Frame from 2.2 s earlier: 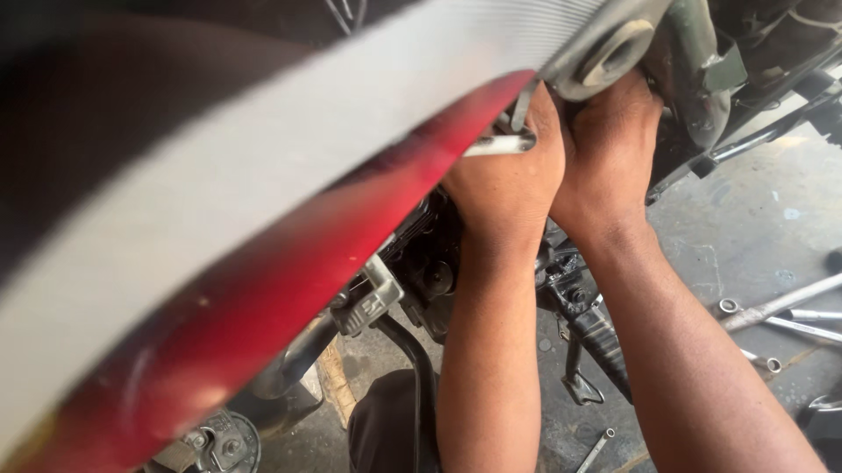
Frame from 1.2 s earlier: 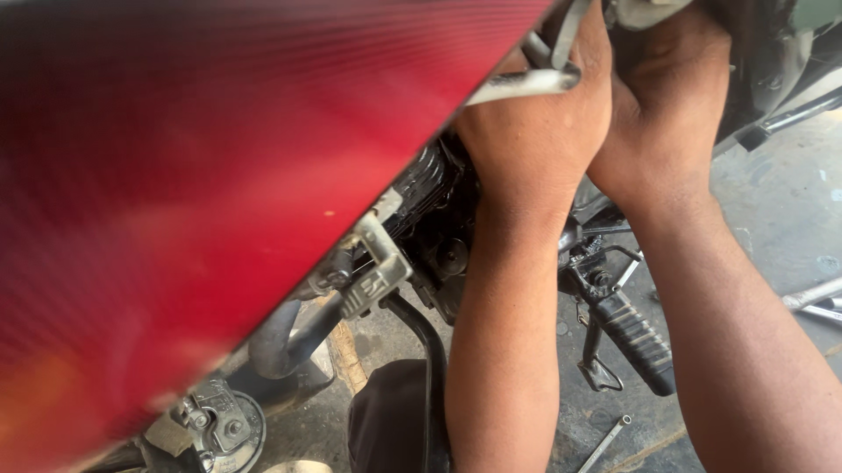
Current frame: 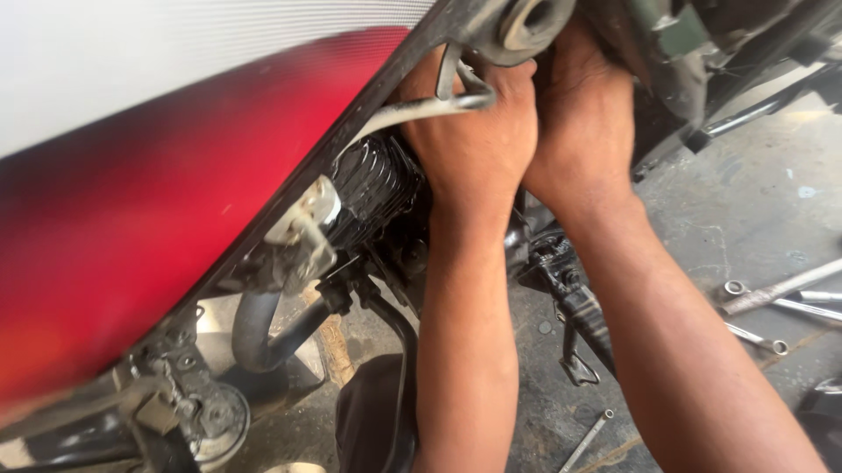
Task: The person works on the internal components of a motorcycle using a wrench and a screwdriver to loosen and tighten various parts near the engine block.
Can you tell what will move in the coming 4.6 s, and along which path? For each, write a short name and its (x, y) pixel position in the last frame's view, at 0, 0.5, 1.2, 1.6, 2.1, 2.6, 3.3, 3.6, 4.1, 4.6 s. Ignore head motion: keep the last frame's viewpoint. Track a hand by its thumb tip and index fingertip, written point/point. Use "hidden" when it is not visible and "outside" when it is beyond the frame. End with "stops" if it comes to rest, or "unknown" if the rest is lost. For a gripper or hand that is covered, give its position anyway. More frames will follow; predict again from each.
slim silver ring wrench: (587, 441) (587, 441) (587, 441) (587, 441) (561, 440) hidden hidden hidden hidden hidden
left hand: (500, 42)/(499, 59) (443, 53)/(438, 40) (480, 197)/(475, 182) (486, 189)/(417, 136) (461, 167)/(412, 110) (461, 155)/(445, 105) (487, 152)/(515, 162) (495, 133)/(546, 164) (487, 132)/(558, 156) (467, 133)/(540, 158)
right hand: (489, 78)/(521, 30) (389, 314)/(426, 259) (294, 326)/(367, 329) outside (580, 424)/(574, 414) (659, 443)/(640, 404) (603, 198)/(605, 173) (587, 204)/(592, 184) (561, 198)/(558, 174) (576, 173)/(579, 158)

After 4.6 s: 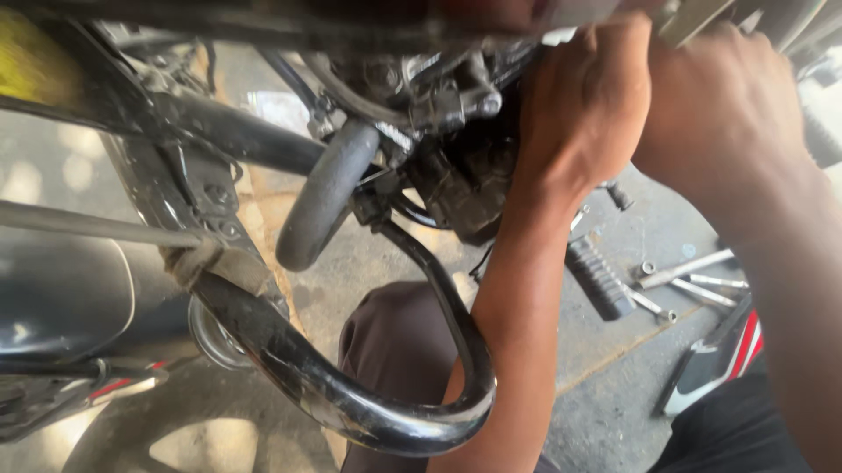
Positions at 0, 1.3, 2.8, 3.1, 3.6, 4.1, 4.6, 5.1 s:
slim silver ring wrench: hidden (686, 176) hidden (742, 164) (742, 175) (724, 170) hidden hidden
left hand: outside/(643, 63) (607, 15)/(622, 50) (612, 16)/(633, 11) (601, 23)/(633, 45) (601, 36)/(628, 53) (585, 15)/(631, 41) (596, 4)/(620, 33) (601, 12)/(614, 29)
right hand: (657, 95)/(664, 79) (660, 129)/(665, 108) (647, 85)/(666, 75) (671, 94)/(682, 84) (685, 65)/(683, 70) (670, 51)/(667, 66) (638, 91)/(661, 84) (684, 75)/(682, 98)

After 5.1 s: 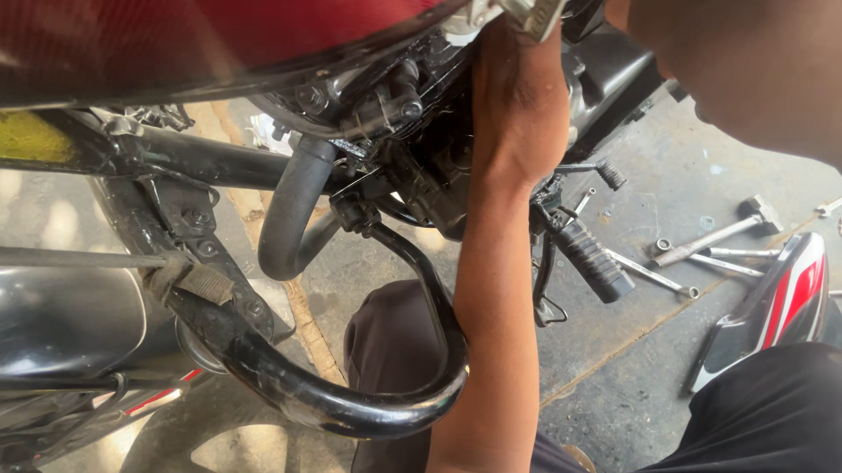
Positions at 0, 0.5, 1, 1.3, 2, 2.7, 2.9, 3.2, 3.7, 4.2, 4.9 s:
slim silver ring wrench: hidden hidden hidden (590, 18) (569, 44) (579, 43) (582, 42) (586, 42) hidden hidden hidden
left hand: outside/(562, 8) (542, 6)/(558, 45) outside/(561, 22) (536, 7)/(558, 25) (536, 8)/outside (543, 14)/(564, 6) (548, 7)/(565, 0) (543, 11)/(560, 9) (543, 23)/(559, 25) (544, 25)/(558, 29) (540, 19)/(560, 20)
right hand: (649, 43)/(653, 65) (588, 83)/(588, 57) (616, 40)/(631, 25) (596, 94)/(604, 62) (595, 88)/(597, 53) (611, 75)/(619, 59) (617, 66)/(621, 44) (603, 79)/(610, 37) (641, 76)/(640, 73) (602, 85)/(619, 73) (609, 84)/(618, 59)

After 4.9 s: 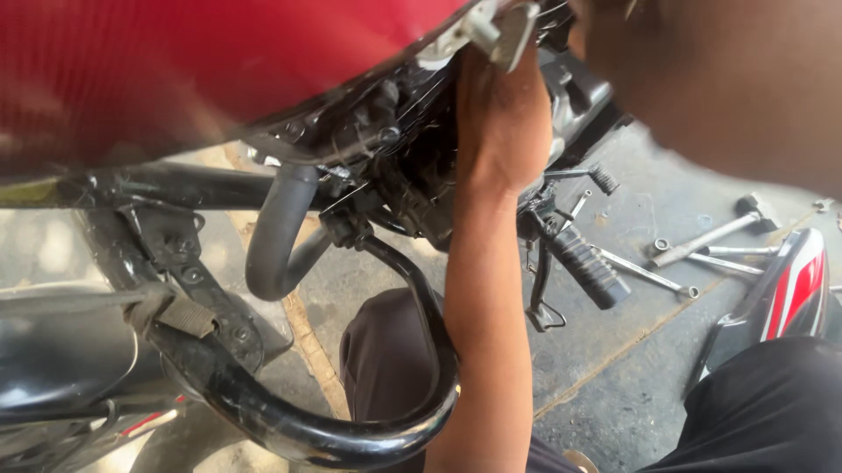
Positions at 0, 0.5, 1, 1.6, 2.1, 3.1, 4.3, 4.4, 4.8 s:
slim silver ring wrench: hidden (566, 14) (550, 23) (591, 6) (583, 21) (567, 52) (561, 36) (571, 21) (559, 30)
left hand: (520, 17)/(544, 16) (518, 5)/(546, 14) (529, 12)/outside (520, 14)/outside (523, 33)/(537, 23) (519, 14)/(546, 8) (520, 3)/(545, 37) (509, 8)/(553, 22) (509, 9)/outside
right hand: (597, 81)/(605, 55) (586, 85)/(594, 45) (606, 92)/(615, 59) (598, 47)/(611, 58) (607, 76)/(613, 75) (581, 83)/(605, 68) (585, 92)/(599, 48) (606, 64)/(607, 36) (599, 94)/(591, 48)

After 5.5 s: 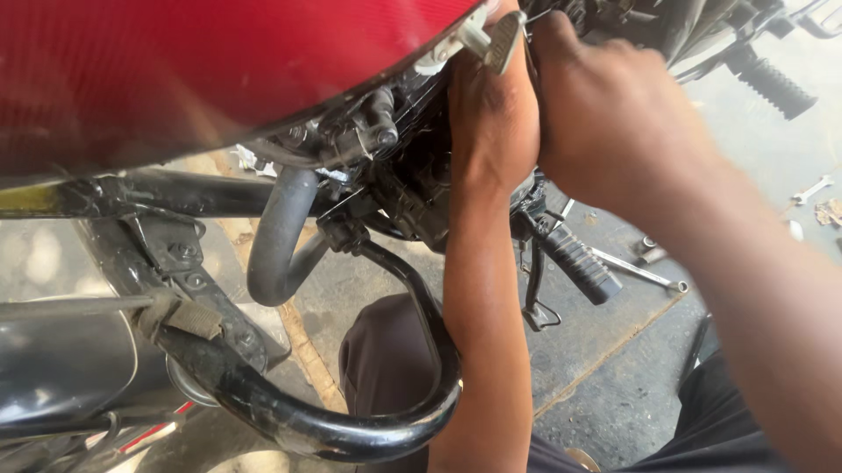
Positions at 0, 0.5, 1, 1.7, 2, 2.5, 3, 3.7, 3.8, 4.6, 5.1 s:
slim silver ring wrench: (531, 59) (545, 58) (548, 23) (553, 63) (555, 27) (562, 43) (548, 80) (548, 69) (548, 68) (563, 32) (561, 8)
left hand: (505, 20)/(527, 17) (502, 25)/(527, 47) (492, 20)/(520, 12) (512, 16)/(537, 39) (509, 34)/(540, 23) (514, 34)/(529, 23) (512, 19)/(536, 52) (515, 15)/(540, 37) (507, 20)/(535, 51) (501, 33)/(522, 29) (477, 30)/outside
right hand: (566, 96)/(568, 59) (569, 97)/(573, 60) (587, 90)/(594, 43) (586, 101)/(580, 57) (583, 68)/(588, 55) (583, 87)/(591, 48) (568, 111)/(569, 54) (564, 104)/(574, 54) (564, 111)/(575, 64) (569, 84)/(589, 74) (591, 57)/(604, 62)

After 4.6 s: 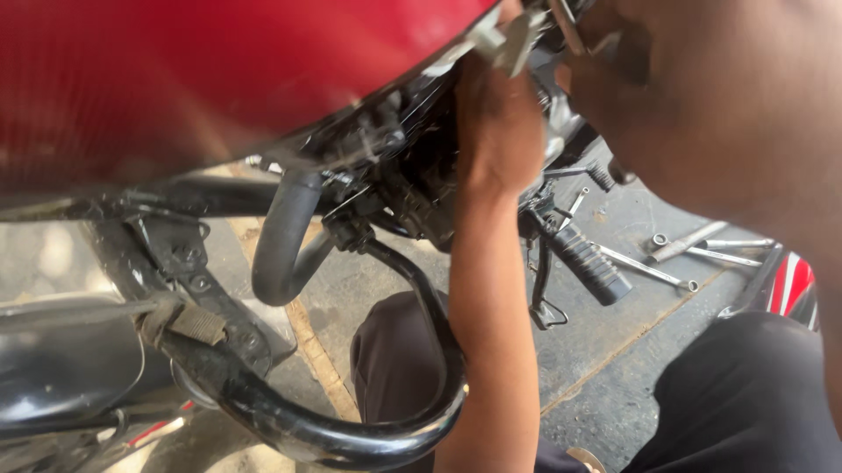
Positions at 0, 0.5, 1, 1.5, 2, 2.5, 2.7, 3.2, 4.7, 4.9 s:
slim silver ring wrench: (567, 26) (565, 1) (570, 6) (576, 13) (604, 35) outside outside (553, 41) (570, 53) (543, 54)
left hand: (504, 28)/(525, 23) (479, 27)/outside outside outside (478, 4)/outside (436, 27)/outside (440, 32)/outside (441, 36)/outside (512, 3)/outside outside
right hand: (573, 79)/(593, 68) (595, 50)/(609, 55) (583, 63)/outside (596, 152)/(584, 130) (633, 170)/(607, 155) (688, 134)/(645, 123) (707, 70)/(661, 76) (576, 168)/(565, 151) (588, 184)/(594, 164) (568, 183)/(569, 165)

